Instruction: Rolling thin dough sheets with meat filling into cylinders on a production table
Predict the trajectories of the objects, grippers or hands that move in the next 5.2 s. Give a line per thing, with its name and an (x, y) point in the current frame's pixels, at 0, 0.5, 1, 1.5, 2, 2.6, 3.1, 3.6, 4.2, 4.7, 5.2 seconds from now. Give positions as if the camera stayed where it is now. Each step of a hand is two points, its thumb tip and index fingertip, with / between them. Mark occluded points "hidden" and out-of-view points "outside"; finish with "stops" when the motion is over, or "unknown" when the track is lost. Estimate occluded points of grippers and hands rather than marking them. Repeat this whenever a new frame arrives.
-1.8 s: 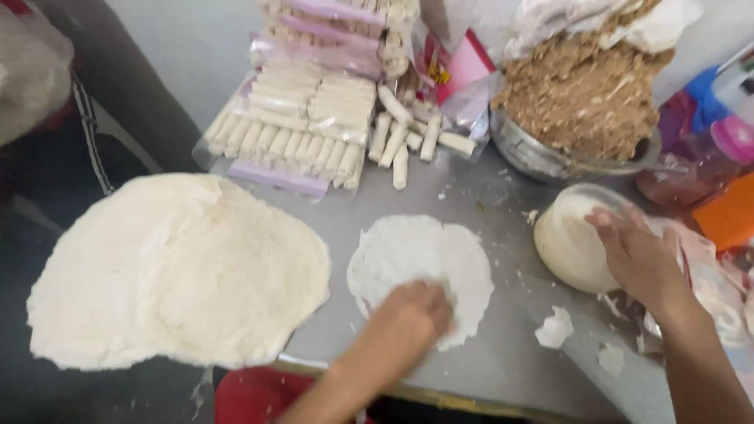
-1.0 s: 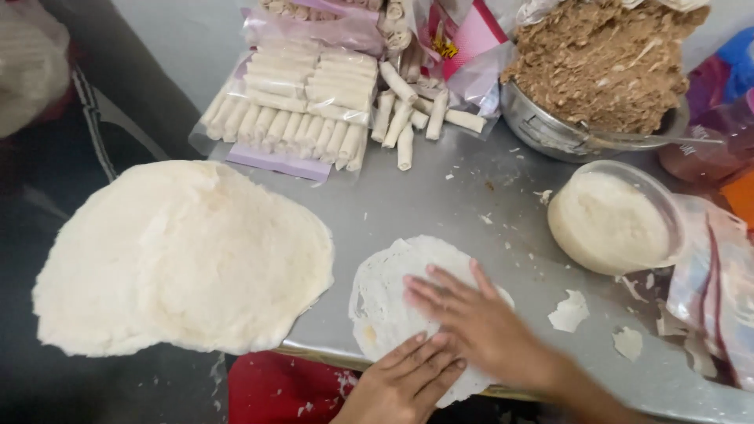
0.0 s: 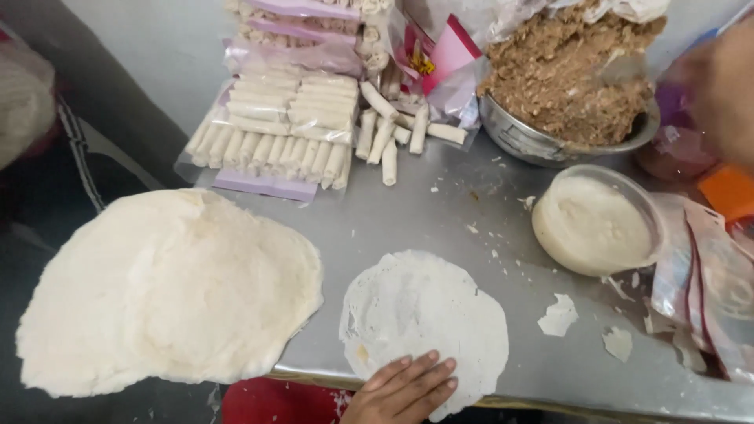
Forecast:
metal fork: (642, 65) (677, 46) (629, 67) (612, 80) (579, 121) (585, 122) (488, 305) (467, 332) (596, 95) (584, 126) (457, 316)
portion of brown meat filling: hidden hidden hidden hidden hidden (561, 125) (455, 316) (424, 358) (425, 351) stops
left hand: (437, 412)/(455, 384) (445, 407)/(458, 377) (436, 397)/(456, 378) (436, 394)/(456, 378) (445, 410)/(458, 380) (450, 407)/(458, 377) (446, 364)/(436, 310) (437, 377)/(425, 329) (436, 363)/(427, 335) (436, 359)/(425, 334) (439, 357)/(433, 328)
right hand: (689, 88)/(685, 98) (706, 71)/(681, 67) (655, 90)/(637, 86) (638, 98)/(624, 107) (607, 132)/(607, 151) (613, 128)/(593, 127) (501, 297)/(488, 300) (494, 331)/(483, 335) (623, 121)/(623, 130) (602, 140)/(586, 136) (478, 319)/(480, 325)

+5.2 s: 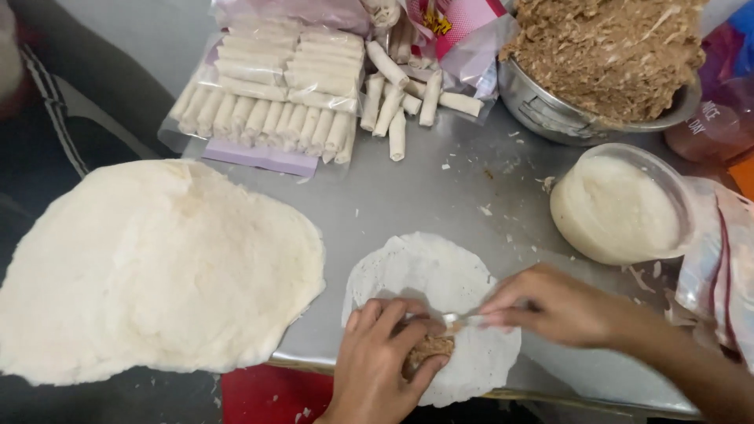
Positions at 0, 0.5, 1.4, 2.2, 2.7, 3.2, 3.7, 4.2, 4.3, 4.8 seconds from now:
thin round dough wrapper: (431, 318) (431, 318) (431, 318) (424, 306) (420, 298) (421, 298) (421, 284) (437, 274) (439, 272) (419, 259)
metal fork: (469, 320) (464, 341) (613, 124) (671, 144) stops
left hand: (445, 358)/(440, 326) (423, 381)/(420, 321) (403, 401)/(428, 345) (403, 346)/(414, 335) (377, 350)/(386, 314) (416, 337)/(431, 310) (410, 283)/(410, 269) (416, 265)/(419, 260) (419, 276)/(423, 265) (397, 250)/(396, 243)
right hand: (488, 318)/(489, 323) (501, 332)/(493, 335) (618, 141)/(625, 131) (439, 341)/(431, 331) (467, 337)/(456, 327) (427, 323)/(428, 292) (428, 275)/(426, 279) (432, 254)/(434, 259) (433, 268)/(438, 265) (433, 242)/(431, 246)

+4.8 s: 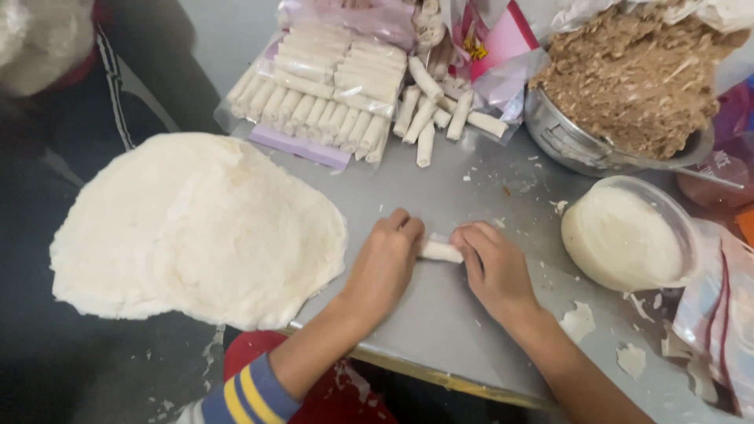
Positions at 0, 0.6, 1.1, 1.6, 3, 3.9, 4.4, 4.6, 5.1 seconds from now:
thin round dough wrapper: (438, 251) (441, 232) (463, 204) (447, 84) stops
thin round dough wrapper: hidden hidden hidden hidden (461, 306) (706, 325) (447, 285) (452, 286) (452, 293)
small stack of dough wrappers: (253, 238) (253, 238) (253, 238) (253, 238) (455, 302) (265, 231) (258, 240) stops
left hand: (417, 242)/(417, 236) (419, 229)/(425, 225) (456, 209)/(451, 200) (249, 210)/(197, 163) (406, 311)/(418, 308) (317, 255)/(294, 201) (398, 329)/(394, 290) (421, 349)/(417, 329) (415, 340)/(418, 326)
right hand: (451, 239)/(448, 243) (455, 230)/(453, 230) (483, 210)/(474, 204) (469, 224)/(456, 217) (472, 317)/(464, 314) (566, 382)/(566, 355) (410, 365)/(416, 347) (429, 333)/(412, 341) (420, 338)/(403, 341)

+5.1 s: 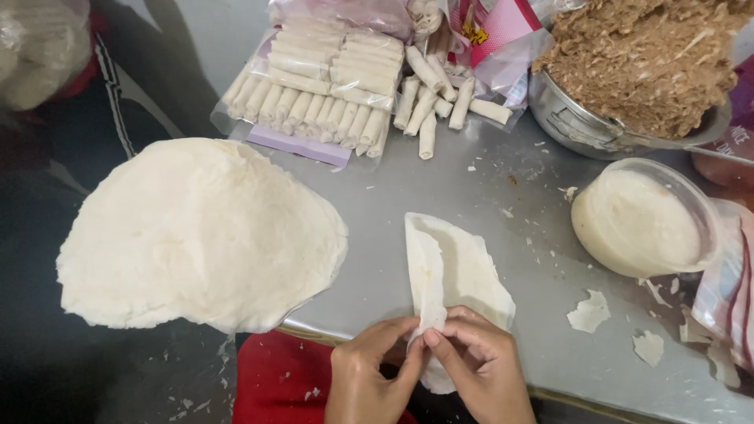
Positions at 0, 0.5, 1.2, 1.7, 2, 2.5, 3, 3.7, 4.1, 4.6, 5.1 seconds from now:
thin round dough wrapper: (457, 289) (459, 288) (457, 289) (436, 306) (453, 300) (449, 313) (480, 292) (487, 335) (466, 327) (475, 359) (488, 359)
left hand: (421, 338)/(424, 323) (416, 337)/(418, 325) (413, 336)/(420, 325) (402, 335)/(413, 335) (413, 336)/(412, 334) (413, 304)/(427, 303) (434, 331)/(442, 288) (459, 340)/(465, 301) (415, 332)/(460, 290) (468, 362)/(448, 286) (454, 336)/(486, 319)
right hand: (426, 335)/(410, 339) (427, 338)/(412, 334) (425, 338)/(416, 331) (439, 341)/(440, 308) (449, 330)/(452, 329) (460, 348)/(459, 313) (511, 314)/(525, 286) (511, 313)/(506, 303) (493, 370)/(490, 305) (484, 333)/(466, 332) (495, 349)/(466, 310)

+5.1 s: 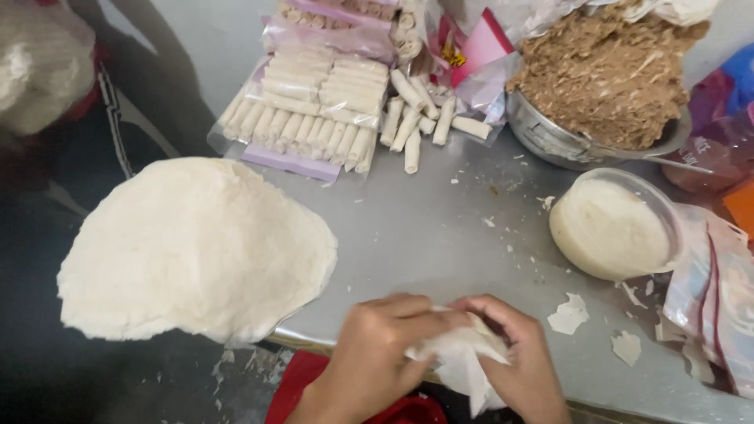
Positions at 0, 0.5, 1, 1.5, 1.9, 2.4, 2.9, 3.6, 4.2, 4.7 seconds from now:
thin round dough wrapper: (469, 356) (492, 315) (443, 271) (436, 303) stops
metal fork: (662, 161) (662, 161) (662, 161) (662, 161) (662, 161) (662, 161) (676, 43) (499, 281) (486, 329) (466, 320)
thin round dough wrapper: hidden (355, 272) (267, 254) (260, 261) stops
portion of brown meat filling: hidden hidden hidden hidden hidden hidden hidden (454, 301) (432, 340) (434, 342)
left hand: (437, 335)/(465, 317) (285, 258)/(278, 293) (294, 279)/(285, 236) (458, 354)/(444, 341) (439, 366)/(450, 337) (443, 387)/(450, 352) (436, 375)/(448, 349) (437, 339)/(434, 285) (425, 355)/(426, 328) (425, 356)/(418, 322)
right hand: (480, 350)/(451, 313) (519, 306)/(513, 291) (410, 336)/(425, 267) (615, 208)/(596, 202) (440, 282)/(414, 253) (518, 188)/(519, 175) (712, 85)/(706, 69) (535, 267)/(525, 275) (519, 324)/(515, 335) (498, 321)/(499, 330)

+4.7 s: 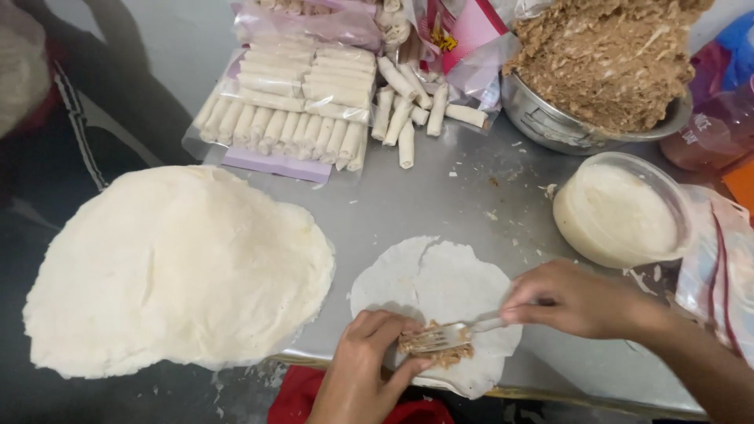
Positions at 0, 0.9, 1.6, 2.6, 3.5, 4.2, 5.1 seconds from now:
thin round dough wrapper: (436, 314) (436, 314) (433, 293) (421, 295) (426, 279) (433, 266) (445, 236)
metal fork: (474, 327) (486, 269) (678, 141) stops
left hand: (430, 363)/(421, 326) (441, 370)/(430, 310) (428, 331)/(431, 312) (381, 350)/(415, 319) (407, 275)/(420, 267) (413, 287)/(420, 270) (415, 241)/(422, 236)
right hand: (504, 321)/(505, 329) (534, 266)/(533, 268) (440, 323)/(432, 304) (455, 331)/(427, 325) (431, 281)/(425, 278) (438, 280)/(439, 267) (449, 239)/(444, 223)

